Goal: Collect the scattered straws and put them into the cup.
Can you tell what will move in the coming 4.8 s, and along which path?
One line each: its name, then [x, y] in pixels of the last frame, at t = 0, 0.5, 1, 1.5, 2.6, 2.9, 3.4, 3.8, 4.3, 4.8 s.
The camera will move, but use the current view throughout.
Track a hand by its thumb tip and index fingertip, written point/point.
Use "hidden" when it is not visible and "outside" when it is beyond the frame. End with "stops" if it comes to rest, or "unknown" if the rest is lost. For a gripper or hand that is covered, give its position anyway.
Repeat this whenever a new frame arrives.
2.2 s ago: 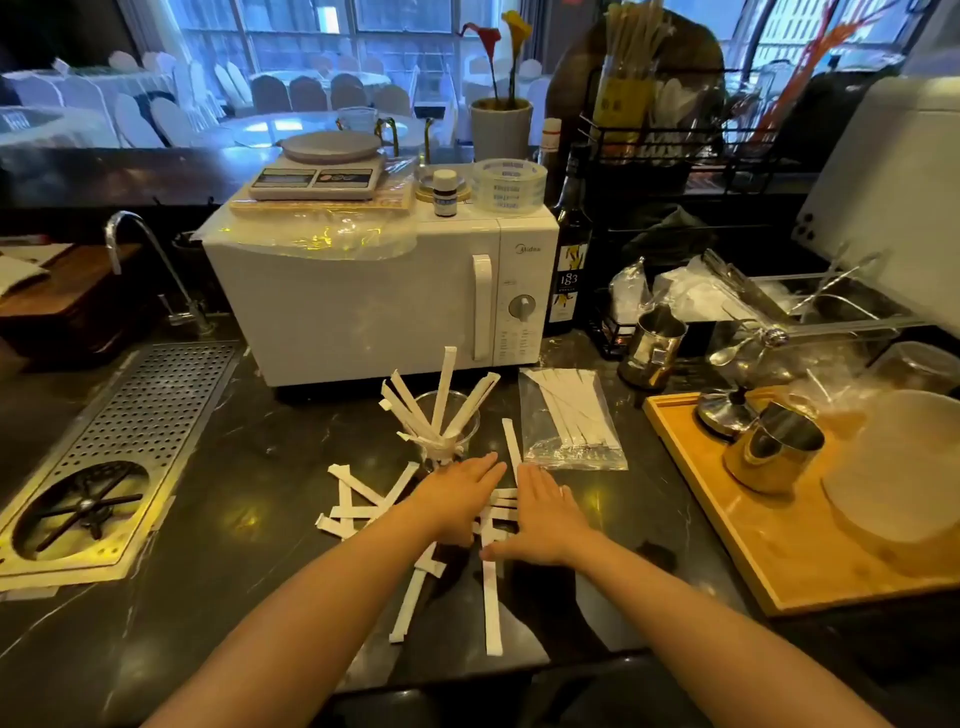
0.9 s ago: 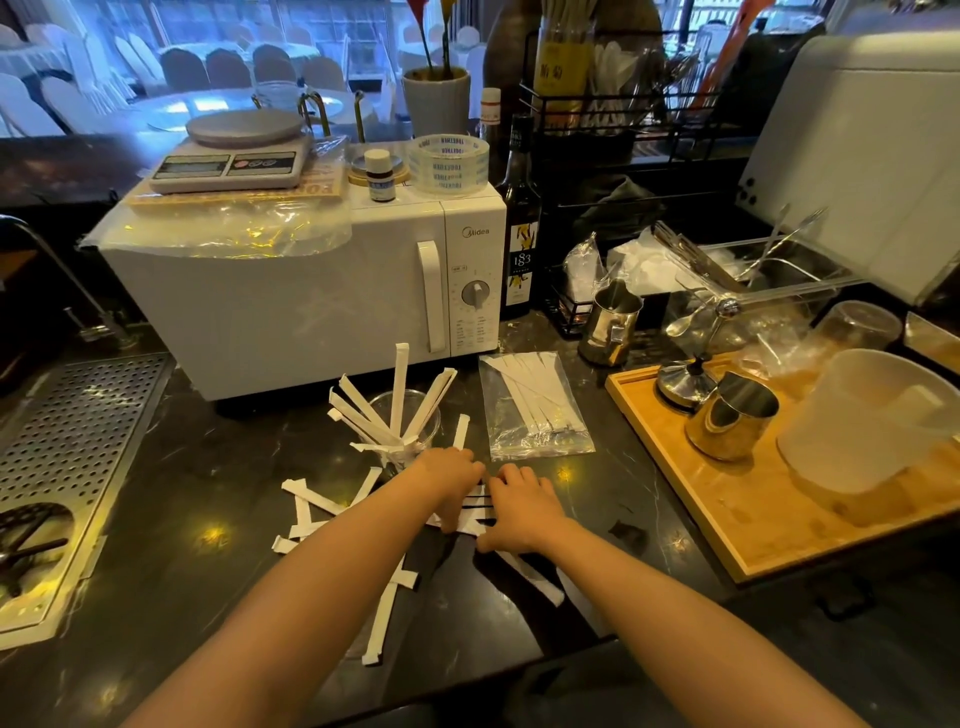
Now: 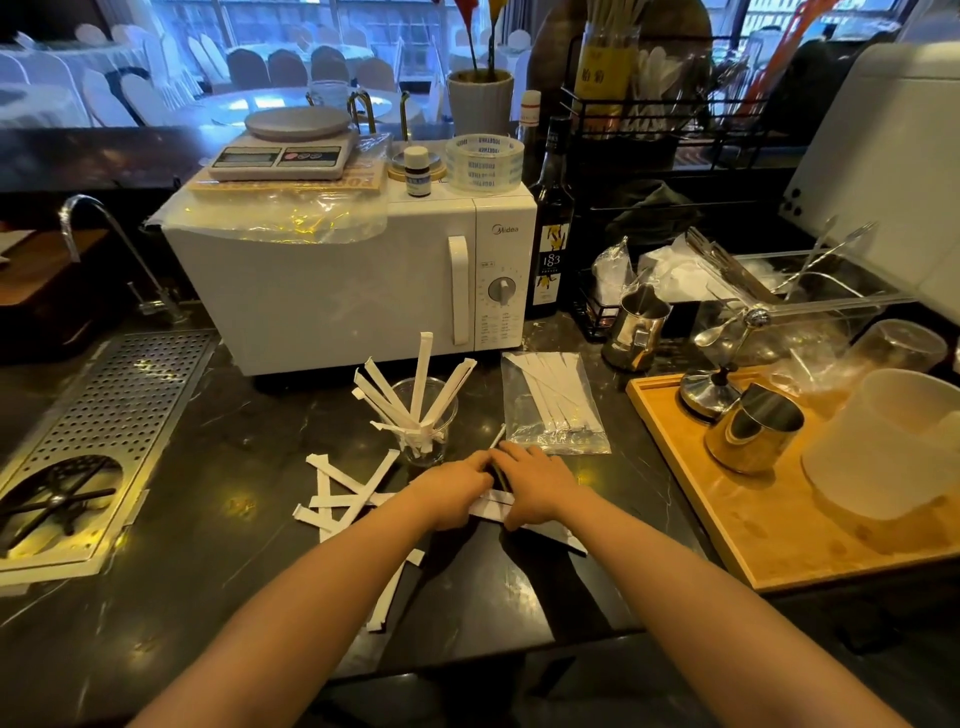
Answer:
bunch of paper-wrapped straws: [492, 507] [491, 505] [489, 503] [502, 510] [401, 471] [314, 493] [256, 544] [279, 518] [306, 495] [330, 483]
bunch of paper-wrapped straws: [348, 506] [348, 506] [348, 506] [348, 506] [348, 506] [348, 506] [348, 506] [342, 530] [354, 521] [361, 515]
left hand: [465, 507]/[487, 482] [464, 509]/[477, 474] [463, 507]/[468, 491] [472, 512]/[479, 491] [443, 487]/[445, 467] [344, 472]/[358, 498] [299, 536]/[288, 557] [314, 513]/[308, 528] [316, 507]/[326, 511] [340, 503]/[345, 501]
right hand: [501, 522]/[485, 446] [501, 521]/[481, 463] [509, 512]/[500, 486] [523, 513]/[526, 493] [399, 500]/[398, 464] [369, 511]/[326, 451] [400, 527]/[423, 478] [408, 500]/[417, 494] [382, 504]/[398, 487] [326, 500]/[363, 491]

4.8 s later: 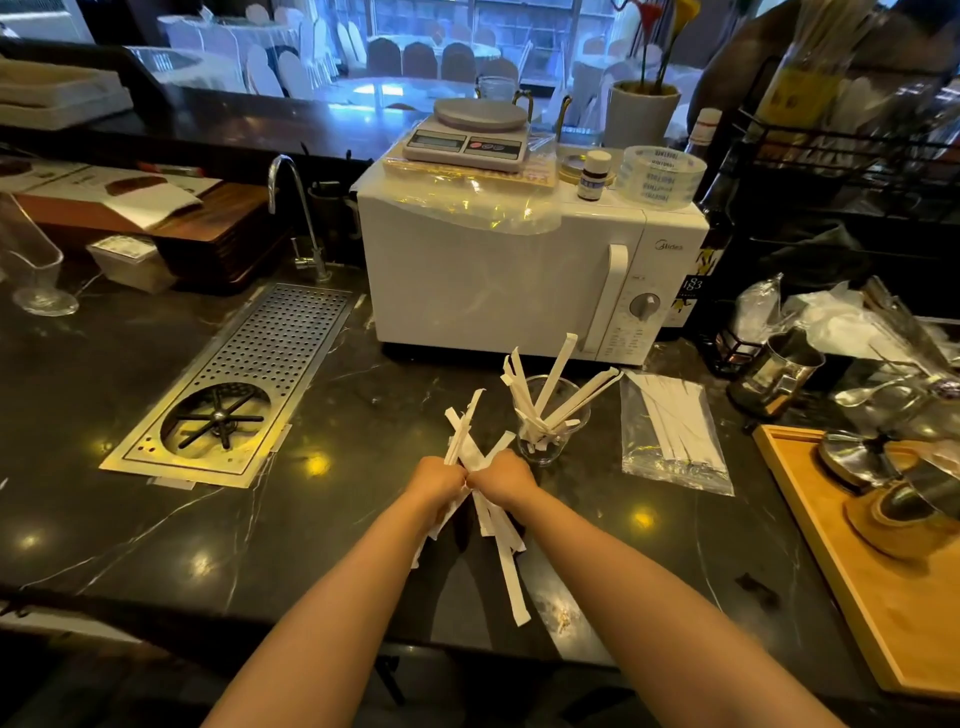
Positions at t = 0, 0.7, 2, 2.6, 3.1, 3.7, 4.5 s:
bunch of paper-wrapped straws: [450, 458] [393, 472] [418, 456] [438, 404] [420, 370] [472, 394] [498, 455]
bunch of paper-wrapped straws: [485, 495] [462, 456] [469, 414] [491, 356] [487, 393] [496, 412] [517, 462]
left hand: [459, 479]/[458, 478] [406, 482]/[422, 483] [474, 478]/[466, 448] [489, 432]/[483, 410] [448, 356]/[471, 367] [506, 386]/[519, 393] [505, 445]/[526, 441]
right hand: [451, 473]/[478, 473] [474, 477]/[492, 456] [463, 395]/[456, 380] [471, 350]/[460, 351] [459, 405]/[440, 403] [489, 483]/[480, 465] [462, 460]/[470, 427]

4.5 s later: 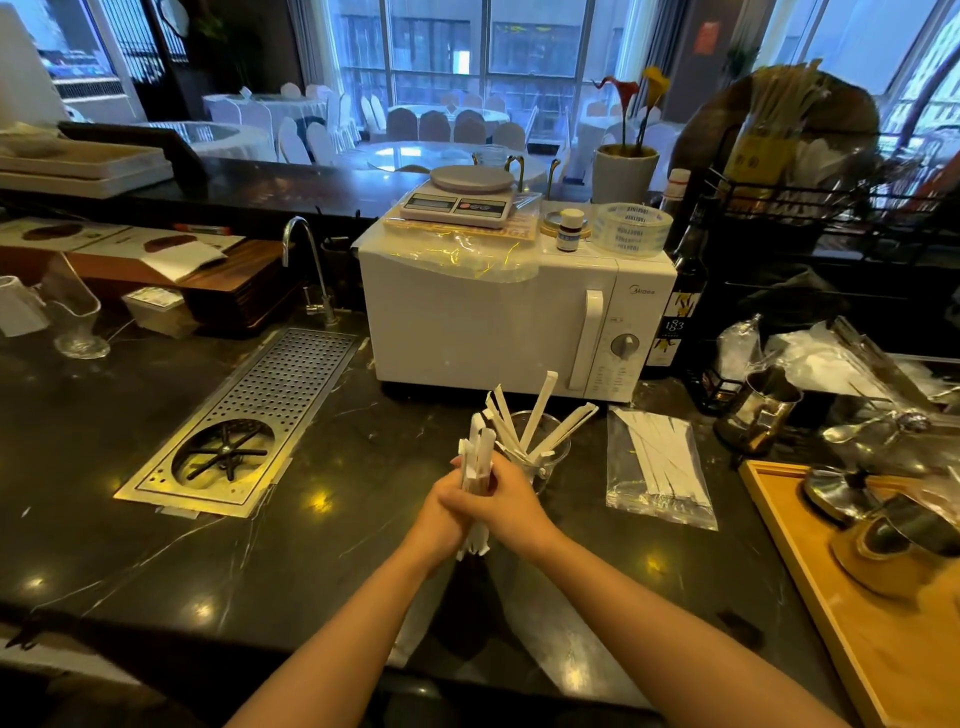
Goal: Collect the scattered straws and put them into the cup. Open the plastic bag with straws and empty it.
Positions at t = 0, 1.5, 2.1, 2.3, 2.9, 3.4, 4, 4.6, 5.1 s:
bunch of paper-wrapped straws: [475, 483] [547, 349] [540, 409] [535, 424] hidden hidden hidden hidden hidden
bunch of paper-wrapped straws: [478, 483] [547, 349] [540, 409] [535, 424] hidden hidden hidden hidden hidden
left hand: [482, 474]/[503, 471] [554, 347]/[558, 345] [550, 384]/[550, 379] [544, 385]/[544, 382] [512, 376]/[536, 362] [544, 376]/[543, 337] [681, 389]/[684, 341] [651, 517]/[643, 491] [630, 503]/[636, 496]
right hand: [440, 487]/[451, 457] [535, 308]/[521, 309] [533, 354]/[532, 345] [532, 369]/[530, 358] [563, 393]/[557, 368] [549, 381]/[556, 346] [678, 407]/[700, 369] [675, 518]/[692, 477] [681, 527]/[689, 500]

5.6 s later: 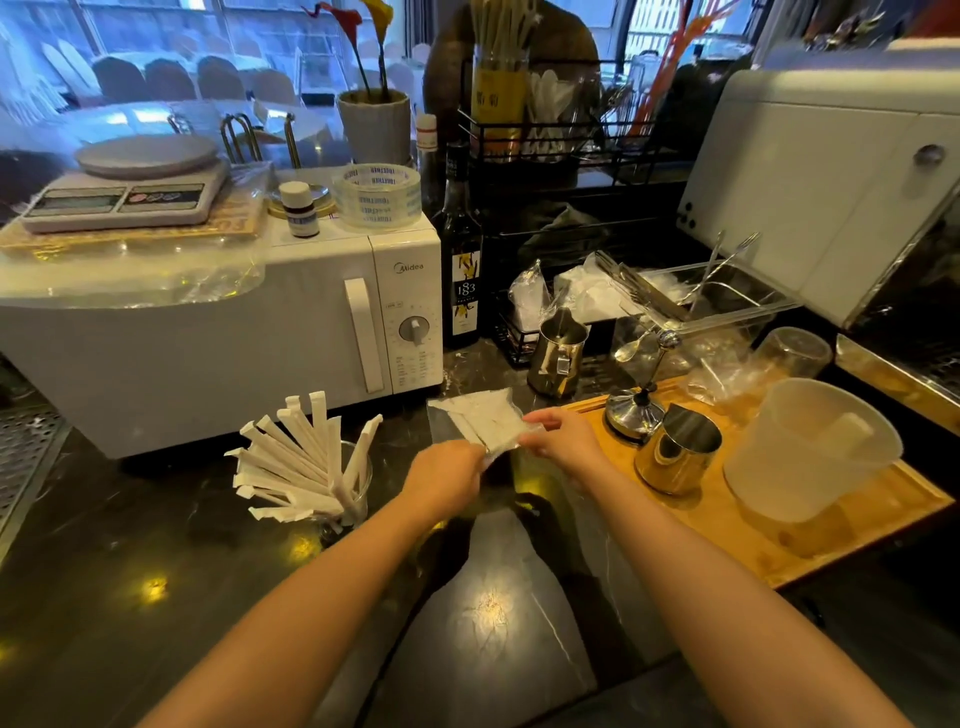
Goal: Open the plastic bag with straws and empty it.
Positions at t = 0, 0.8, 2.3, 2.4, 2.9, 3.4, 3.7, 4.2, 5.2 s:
clear plastic zip bag: [483, 422] [480, 434] [473, 453] [473, 456] [479, 454] [480, 456] [490, 460] [494, 465] [518, 469]
bundle of white wrapped straws: [485, 419] [466, 467] [466, 488] [466, 490] [469, 492] [468, 497] [481, 504] [490, 486] [520, 469]
left hand: [483, 460]/[475, 461] [501, 396]/[501, 409] [494, 400]/[494, 416] [498, 402]/[500, 420] [492, 400]/[503, 427] [497, 401]/[510, 424] [501, 410]/[512, 431] [469, 398]/[466, 422] [533, 392]/[520, 418]
right hand: [519, 440]/[523, 419] [488, 378]/[487, 399] [482, 398]/[482, 416] [479, 384]/[480, 413] [488, 382]/[483, 412] [492, 387]/[486, 414] [499, 397]/[491, 422] [533, 403]/[547, 431] [584, 425]/[495, 490]

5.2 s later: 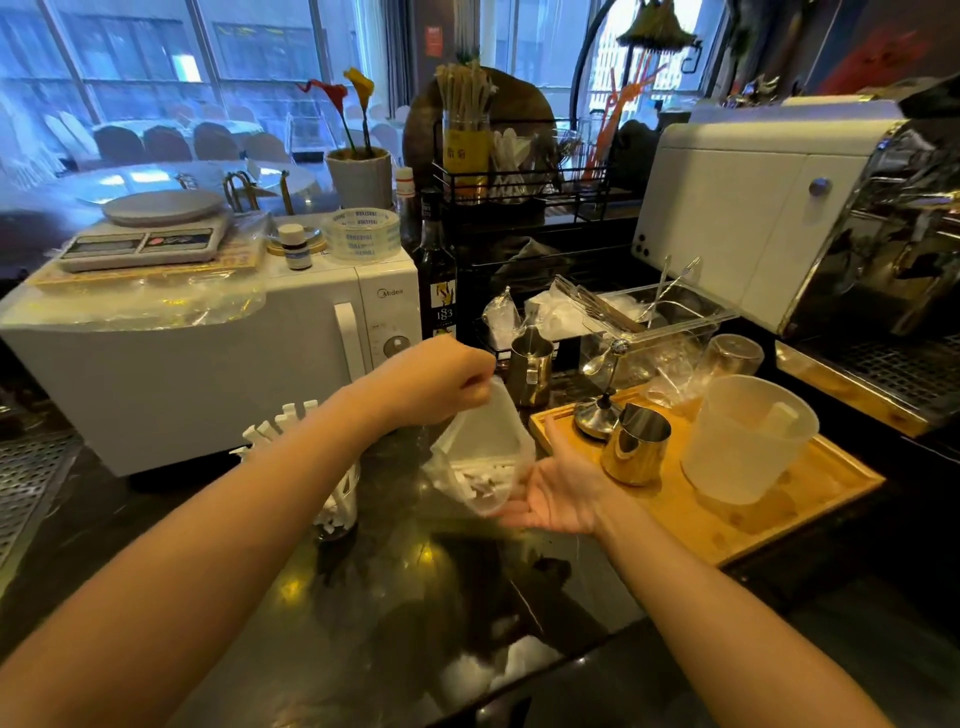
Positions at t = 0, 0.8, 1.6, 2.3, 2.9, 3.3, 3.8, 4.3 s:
clear plastic zip bag: [483, 447] [436, 417] [283, 371] [280, 389] [266, 366] [250, 313] [291, 273] [442, 283]
bundle of white wrapped straws: [485, 447] [428, 400] [275, 360] [287, 429] [287, 453] hidden hidden hidden
left hand: [491, 379]/[478, 396] [318, 341]/[317, 344] [260, 355]/[263, 328] [271, 366]/[282, 347] [251, 353]/[264, 342] [223, 299]/[210, 281] [235, 229]/[231, 234] [408, 323]/[402, 290]
right hand: [542, 414]/[468, 474] [429, 388]/[413, 380] [271, 354]/[285, 293] [282, 344]/[262, 343] [286, 324]/[262, 330] [279, 254]/[256, 268] [330, 191]/[301, 208] [491, 216]/[463, 234]

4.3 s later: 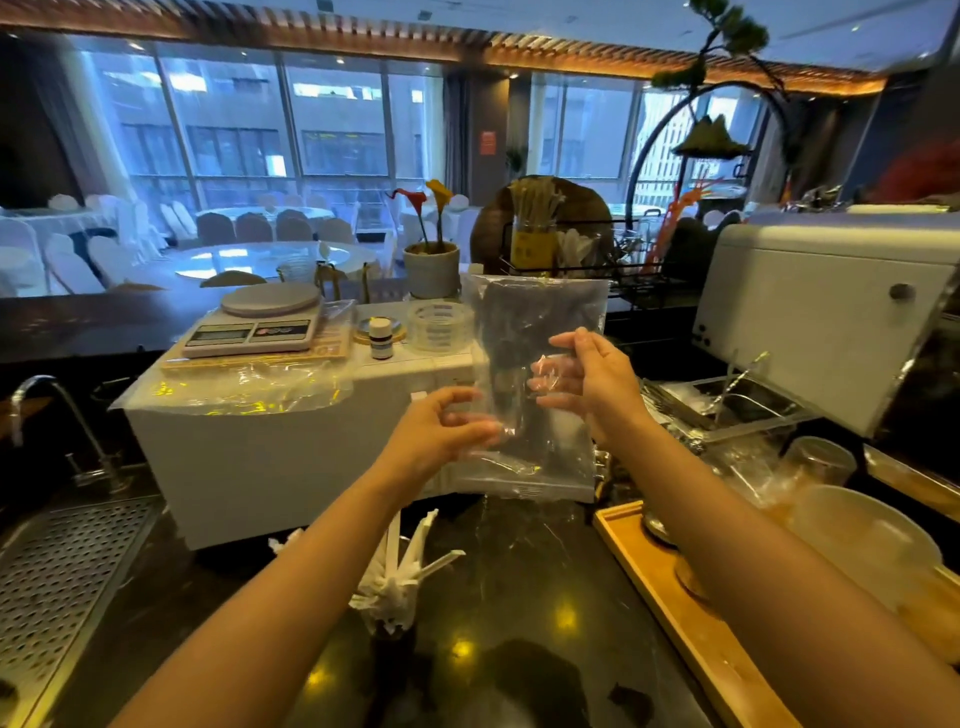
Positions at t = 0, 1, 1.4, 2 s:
clear plastic zip bag: [528, 387] [541, 534] [539, 556] [538, 561]
left hand: [495, 426]/[489, 392] [502, 570]/[522, 579] [505, 599]/[515, 557] [510, 611]/[498, 567]
right hand: [578, 327]/[551, 343] [591, 546]/[589, 520] [598, 588]/[572, 569] [602, 588]/[579, 537]

